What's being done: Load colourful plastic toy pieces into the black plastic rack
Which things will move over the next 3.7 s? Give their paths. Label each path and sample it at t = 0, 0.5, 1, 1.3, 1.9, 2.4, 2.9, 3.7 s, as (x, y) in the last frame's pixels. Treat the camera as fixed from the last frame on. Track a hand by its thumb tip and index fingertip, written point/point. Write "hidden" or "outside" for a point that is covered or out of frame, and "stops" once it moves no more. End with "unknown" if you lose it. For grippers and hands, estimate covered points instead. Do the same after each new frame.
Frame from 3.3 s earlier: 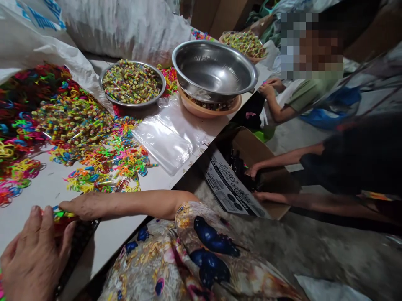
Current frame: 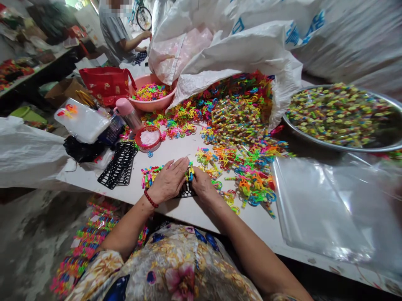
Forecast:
orange toy bicycle: hidden hidden (219, 152) (198, 163) (193, 178) hidden hidden hidden
red toy bicycle: hidden hidden hidden hidden hidden hidden (207, 167) (196, 177)
left hand: (185, 177)/(191, 161) (190, 183)/(192, 167) (193, 181)/(196, 168) (190, 179)/(195, 163) (194, 185)/(198, 169) (194, 185)/(197, 169) (194, 185)/(198, 165) (194, 185)/(198, 164)
right hand: (192, 175)/(188, 177) (192, 176)/(187, 176) (218, 162)/(214, 162) (199, 168)/(196, 169) (195, 174)/(190, 174) (234, 164)/(231, 164) (203, 168)/(201, 168) (197, 176)/(190, 172)

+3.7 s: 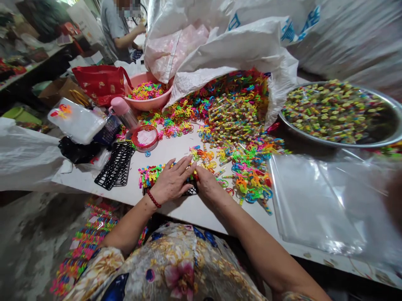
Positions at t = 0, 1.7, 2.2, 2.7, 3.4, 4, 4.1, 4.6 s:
black plastic rack: (171, 183) (180, 182) (180, 180) (181, 173) (181, 176) (181, 171) stops
pink toy bicycle: hidden hidden hidden (218, 185) (218, 185) (180, 194) (177, 194) (175, 195)
left hand: (193, 185)/(197, 164) (206, 179)/(203, 156) (205, 177)/(203, 154) (203, 160)/(200, 143) (167, 207)/(171, 202) (168, 198)/(169, 192) (166, 198)/(169, 194) (164, 199)/(166, 194)

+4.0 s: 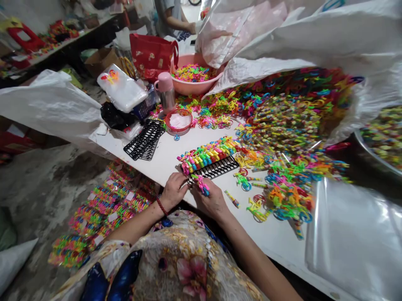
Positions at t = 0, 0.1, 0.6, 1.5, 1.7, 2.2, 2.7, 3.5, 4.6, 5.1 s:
pink toy bicycle: (201, 184) (197, 183) (195, 184) (189, 180) (191, 183) hidden hidden hidden hidden hidden
green toy bicycle: (243, 180) (243, 180) (243, 180) (243, 180) (243, 180) (236, 181) (196, 179) (195, 181) hidden hidden
orange and lime toy bicycle: hidden hidden hidden hidden hidden hidden hidden hidden (279, 197) (257, 186)
left hand: (188, 184)/(190, 179) (187, 184)/(190, 180) (185, 184)/(188, 180) (183, 180)/(184, 170) (191, 192)/(191, 176) (196, 188)/(203, 178) (194, 188)/(196, 171) (195, 187)/(199, 171) (199, 188)/(206, 175) (199, 188)/(205, 177)
right hand: (195, 187)/(193, 186) (192, 185)/(189, 184) (190, 186)/(186, 185) (215, 188)/(209, 177) (254, 185)/(248, 178) (239, 183)/(234, 176) (196, 181)/(190, 178) (195, 183)/(188, 178) (274, 203)/(268, 194) (248, 186)/(246, 178)

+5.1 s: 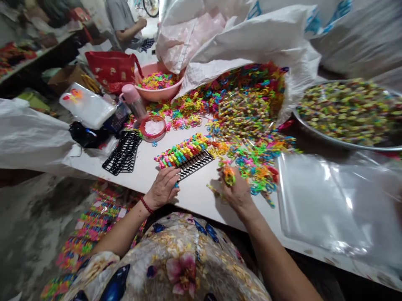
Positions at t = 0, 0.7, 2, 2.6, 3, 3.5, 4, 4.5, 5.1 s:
orange and lime toy bicycle: (227, 174) (180, 182) hidden hidden hidden hidden hidden hidden hidden
green and blue toy bicycle: hidden hidden (258, 189) (258, 189) (258, 189) (255, 191) (185, 175) (181, 180) hidden
left hand: (178, 189)/(181, 177) (177, 188)/(179, 172) (177, 186)/(179, 171) (177, 185)/(181, 170) (180, 185)/(184, 172) (179, 185)/(187, 174) (177, 185)/(183, 170) (181, 183)/(185, 169) (182, 182)/(188, 168)
right hand: (220, 176)/(218, 169) (176, 183)/(172, 181) (180, 178)/(176, 174) (180, 181)/(174, 179) (187, 180)/(183, 177) (263, 198)/(261, 196) (182, 177)/(179, 179) (179, 180)/(173, 176) (269, 187)/(270, 186)

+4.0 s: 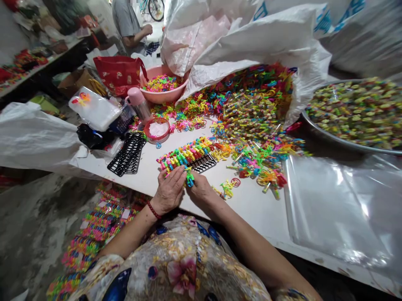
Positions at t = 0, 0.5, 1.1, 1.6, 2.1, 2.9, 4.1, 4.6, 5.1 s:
orange and pink toy bicycle: hidden (266, 178) (270, 180) (196, 175) (190, 180) hidden hidden hidden hidden
lime and red toy bicycle: hidden hidden hidden (272, 178) (272, 178) (275, 181) (190, 178) hidden hidden
left hand: (181, 187)/(188, 172) (186, 185)/(190, 170) (187, 184)/(192, 169) (187, 183)/(190, 168) (190, 184)/(194, 167) (192, 184)/(198, 173) (191, 183)/(192, 167) (191, 185)/(195, 170) (191, 188)/(194, 172)
right hand: (186, 179)/(183, 180) (183, 182)/(177, 178) (278, 191)/(279, 189) (193, 178)/(192, 181) (185, 179)/(181, 176) (269, 188)/(273, 184) (185, 175)/(184, 177) (231, 169)/(231, 167) (235, 180)/(235, 176)

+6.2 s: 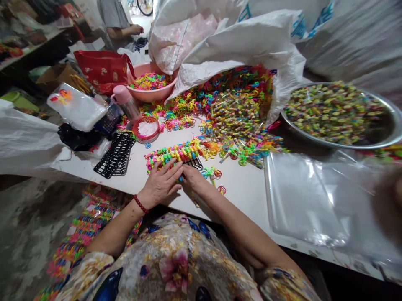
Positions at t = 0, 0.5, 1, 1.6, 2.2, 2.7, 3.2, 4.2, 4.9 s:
yellow toy bicycle with red wheel: (220, 191) (232, 191) (248, 190) stops
green toy bicycle with blue and red wheels: (211, 174) (211, 174) (208, 172) (184, 172) (185, 170) hidden hidden hidden hidden
blue and orange toy bicycle: hidden hidden hidden hidden hidden hidden hidden (221, 156) (197, 156)
left hand: (180, 185)/(185, 169) (187, 195)/(194, 184) (180, 181)/(184, 167) (179, 182)/(184, 164) (183, 179)/(186, 161) (185, 174)/(192, 160) (186, 172)/(191, 164) (188, 173)/(190, 165) (183, 169)/(192, 152)
right hand: (180, 174)/(175, 174) (233, 196)/(234, 187) (209, 177)/(208, 177) (184, 176)/(178, 170) (181, 172)/(176, 168) unknown

